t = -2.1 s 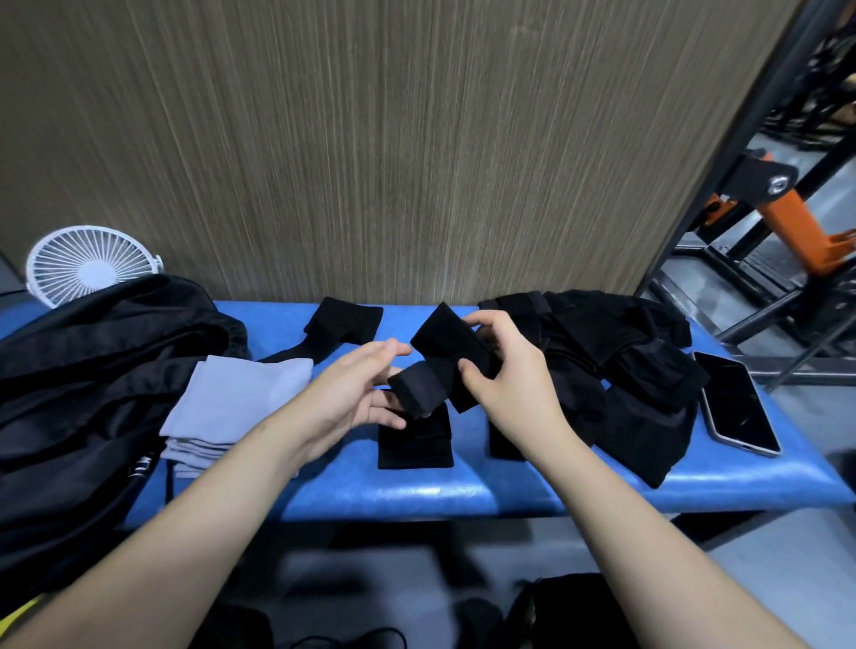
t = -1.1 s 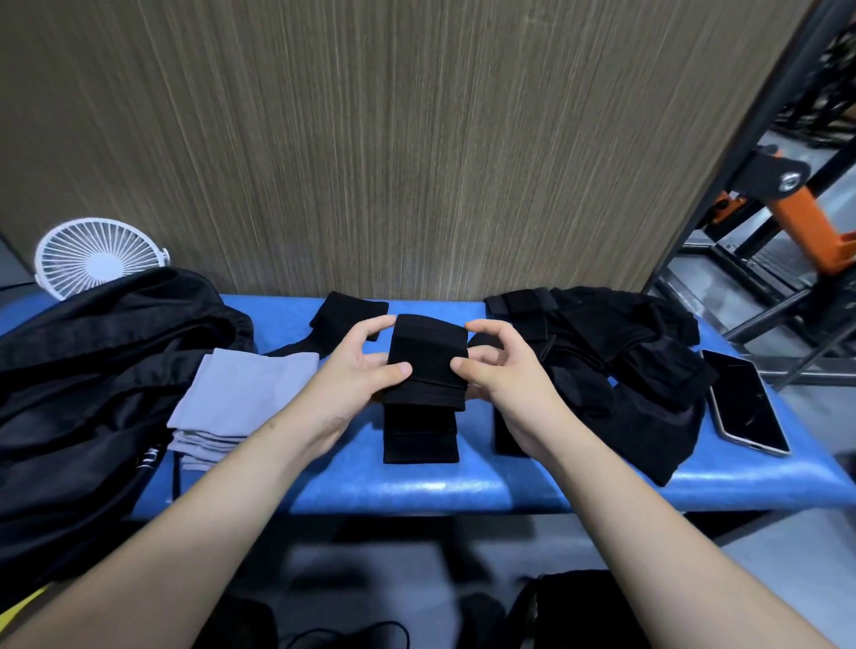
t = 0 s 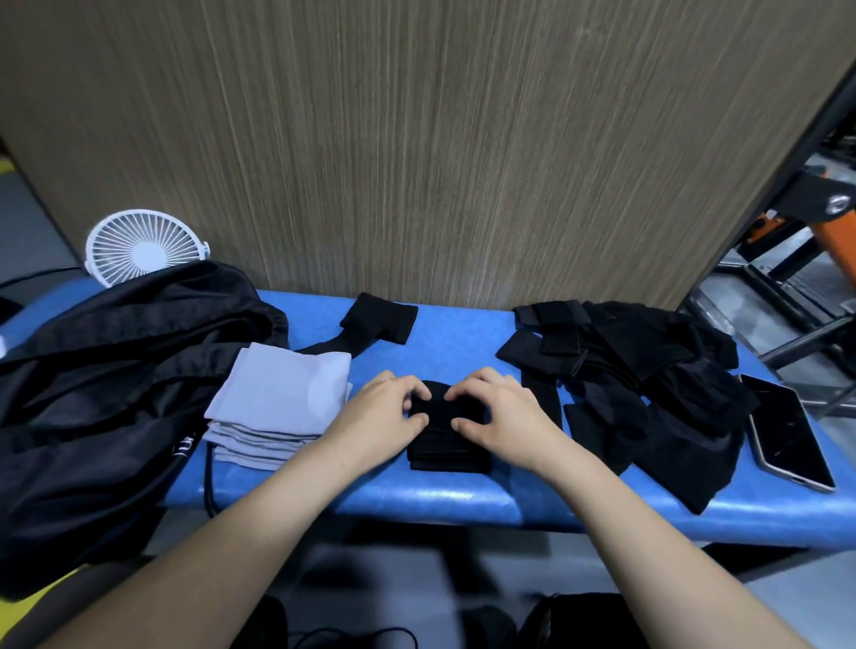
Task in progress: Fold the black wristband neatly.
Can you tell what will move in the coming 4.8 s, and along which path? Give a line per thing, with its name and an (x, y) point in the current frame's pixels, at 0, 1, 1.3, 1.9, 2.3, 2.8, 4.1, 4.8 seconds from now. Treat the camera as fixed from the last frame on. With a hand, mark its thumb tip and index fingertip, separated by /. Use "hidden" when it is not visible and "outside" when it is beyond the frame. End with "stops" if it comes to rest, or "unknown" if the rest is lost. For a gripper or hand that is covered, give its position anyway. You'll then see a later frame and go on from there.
black wristband: (376, 322) (363, 313) (364, 314) (404, 317) (443, 286) (505, 302) (466, 345) (467, 350)
left hand: (426, 410)/(429, 392) (353, 315)/(344, 286) (351, 314)/(340, 285) (370, 314)/(360, 285) (433, 334)/(402, 274) (454, 355)/(446, 305) (467, 357)/(469, 300) (441, 352)/(455, 323)
right hand: (452, 421)/(445, 395) (380, 340)/(382, 301) (380, 342)/(381, 300) (424, 310)/(422, 302) (465, 284)/(467, 268) (535, 306)/(543, 284) (485, 348)/(471, 332) (480, 364)/(490, 323)

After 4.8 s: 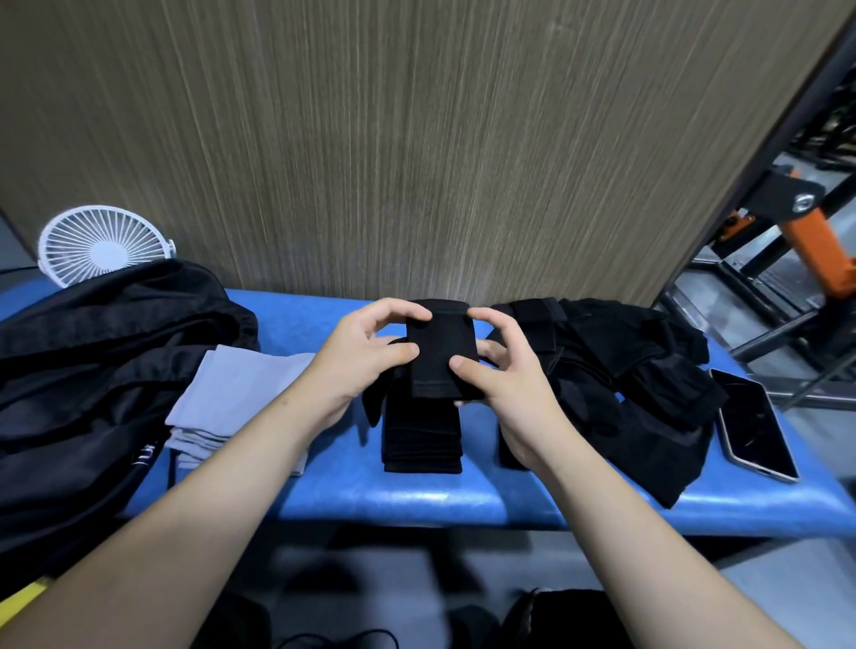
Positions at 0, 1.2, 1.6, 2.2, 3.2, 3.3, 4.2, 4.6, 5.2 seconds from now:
black wristband: (439, 349) (422, 346) (425, 370) (422, 409) (371, 418) (368, 420) (341, 391) stops
stack of folded black wristbands: (423, 447) (423, 447) (423, 447) (423, 447) (357, 453) (354, 454) (371, 463) stops
black wristband: (502, 392) (502, 392) (502, 392) (502, 392) (502, 392) (502, 392) (502, 392) (529, 359) (528, 361)
left hand: (414, 351)/(427, 322) (410, 353)/(408, 287) (410, 373)/(421, 347) (410, 405)/(416, 375) (367, 400)/(373, 370) (366, 403)/(370, 371) (445, 378)/(446, 360) (441, 376)/(440, 363) (446, 375)/(448, 361)
right hand: (453, 363)/(463, 321) (454, 353)/(463, 318) (449, 375)/(450, 346) (440, 411)/(440, 390) (387, 417)/(389, 389) (387, 418)/(388, 389) (510, 392)/(510, 383) (537, 385)/(524, 360) (524, 349)/(520, 343)

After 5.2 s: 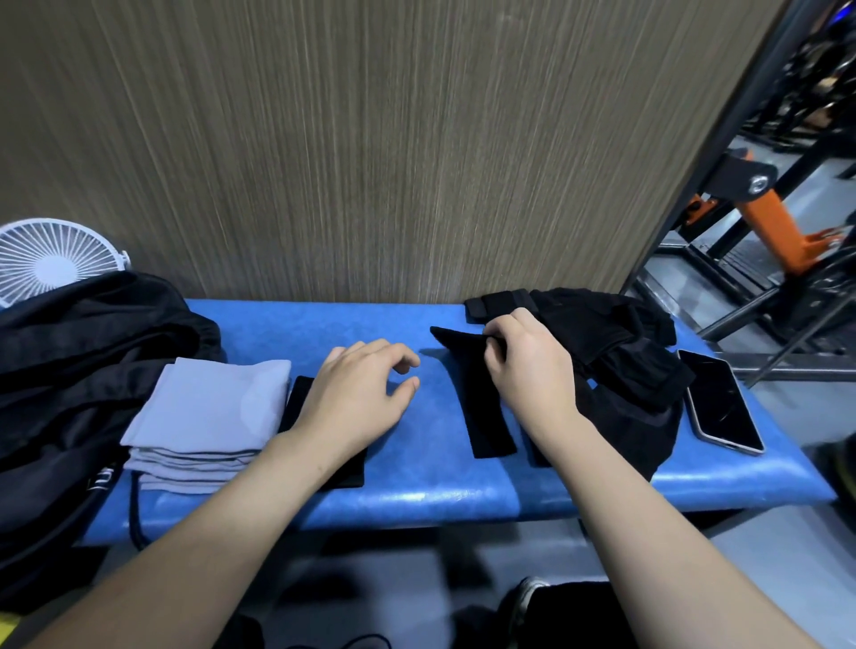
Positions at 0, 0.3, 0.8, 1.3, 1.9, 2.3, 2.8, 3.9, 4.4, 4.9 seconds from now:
black wristband: (472, 355) (439, 379) (434, 366) (429, 343) (438, 353) (435, 352) (419, 345) (429, 347) (425, 357) (412, 339)
left hand: (416, 373)/(418, 358) (426, 341)/(427, 346) (415, 348)/(414, 325) (394, 349)/(404, 313) (424, 359)/(425, 312) (445, 367)/(440, 319) (414, 345)/(412, 288) (420, 350)/(400, 319) (406, 352)/(408, 314) (388, 338)/(395, 297)
right hand: (494, 341)/(490, 337) (444, 356)/(444, 352) (416, 385)/(428, 353) (463, 356)/(466, 331) (459, 355)/(453, 338) (446, 350)/(441, 330) (441, 361)/(431, 331) (460, 364)/(467, 300) (462, 332)/(457, 314) (424, 390)/(399, 355)

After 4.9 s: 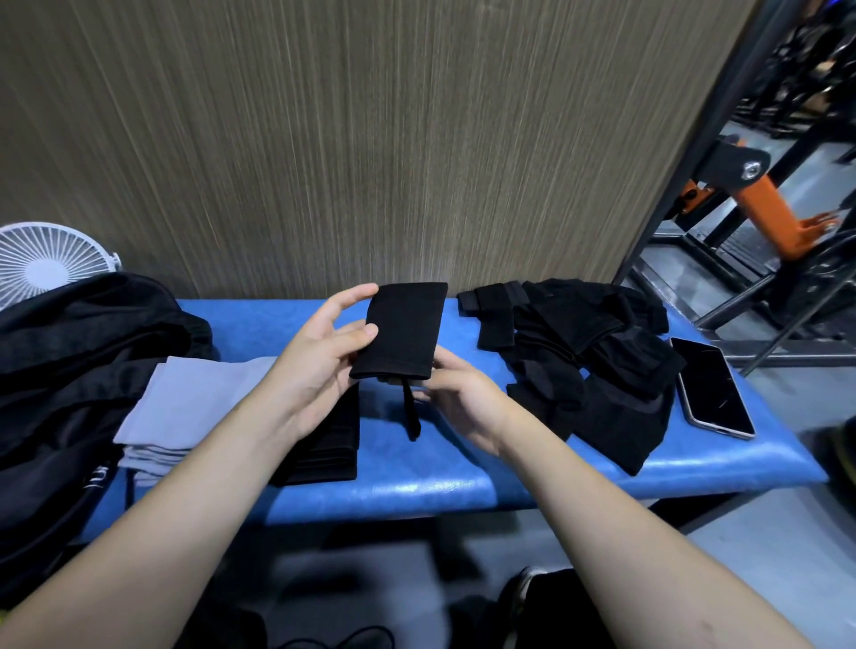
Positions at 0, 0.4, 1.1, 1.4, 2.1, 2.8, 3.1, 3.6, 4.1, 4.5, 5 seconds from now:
black wristband: (401, 332) (376, 329) (375, 336) (395, 344) (404, 351) (338, 374) (322, 393) (320, 397) (319, 406) (317, 406) (297, 386)
left hand: (377, 331)/(383, 291) (350, 330)/(366, 297) (367, 349)/(367, 307) (380, 350)/(384, 312) (384, 356)/(384, 310) (305, 377)/(322, 351) (295, 393)/(308, 370) (296, 391)/(305, 373) (301, 409)/(302, 385) (305, 409)/(309, 389) (400, 368)/(398, 335)
right hand: (414, 383)/(390, 349) (421, 390)/(415, 330) (441, 376)/(438, 340) (428, 373)/(432, 337) (428, 364)/(420, 328) (368, 383)/(361, 365) (352, 404)/(345, 388) (340, 412)/(339, 396) (335, 425)/(333, 396) (340, 425)/(336, 394) (441, 390)/(442, 364)

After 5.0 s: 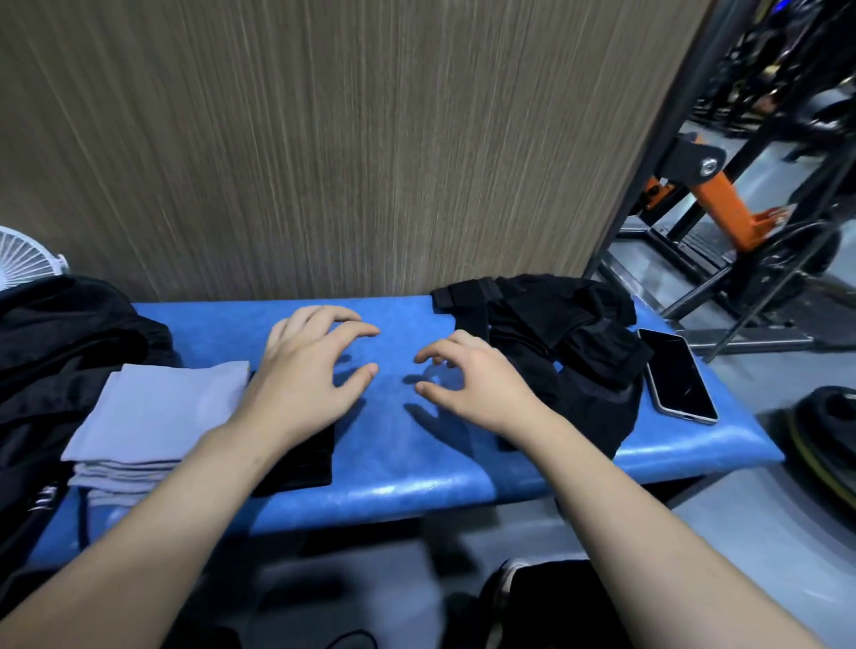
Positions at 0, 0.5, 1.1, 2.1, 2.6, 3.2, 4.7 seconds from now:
black wristband: (468, 298) (468, 298) (444, 297) (453, 297) (450, 281) (429, 351) (362, 389)
left hand: (373, 368)/(371, 334) (396, 338)/(394, 310) (383, 318)/(382, 291) (435, 302)/(424, 294) (430, 289)/(426, 264) (410, 350)/(408, 315) (324, 337)/(386, 360)
right hand: (416, 388)/(417, 362) (447, 332)/(454, 305) (431, 309)/(451, 293) (457, 313)/(459, 278) (447, 298)/(458, 258) (437, 356)/(446, 280) (380, 404)/(388, 326)

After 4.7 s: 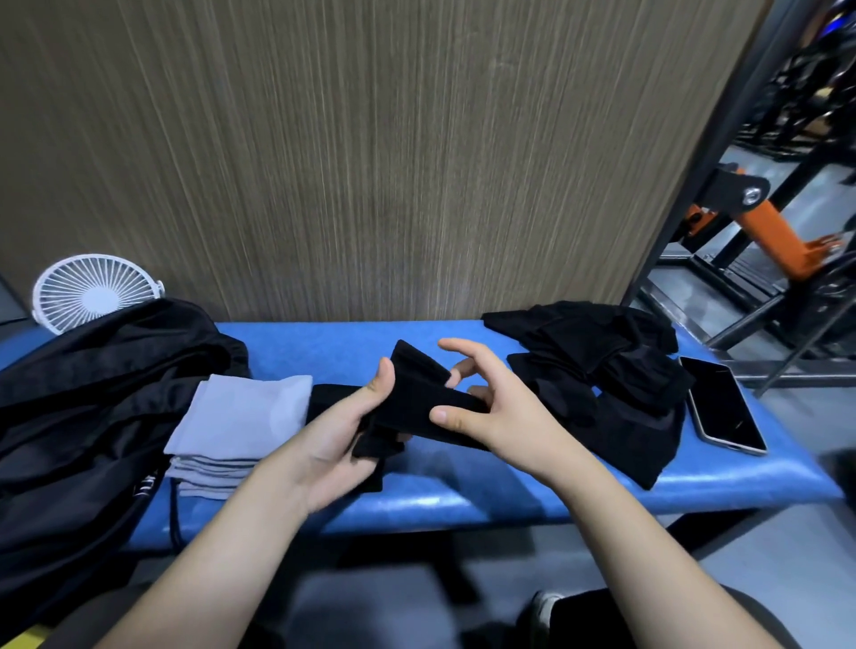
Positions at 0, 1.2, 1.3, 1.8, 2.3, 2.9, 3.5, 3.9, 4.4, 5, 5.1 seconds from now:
black wristband: (417, 401) (385, 385) (390, 387) (419, 391) (415, 389) (407, 401) (416, 394) (413, 394) (401, 391) (346, 399) (343, 400)
left hand: (386, 355)/(437, 377) (376, 376)/(357, 333) (381, 378)/(365, 347) (400, 380)/(412, 360) (390, 398)/(414, 357) (400, 400)/(408, 360) (427, 401)/(421, 368) (393, 394)/(385, 341) (375, 393)/(381, 353) (306, 399)/(326, 372) (306, 403)/(325, 375)
right hand: (431, 416)/(439, 346) (444, 421)/(445, 371) (437, 423)/(440, 370) (427, 422)/(434, 368) (426, 418)/(437, 361) (432, 414)/(437, 359) (433, 399)/(443, 357) (448, 391)/(452, 359) (435, 385)/(437, 370) (375, 392)/(375, 378) (366, 394)/(368, 381)

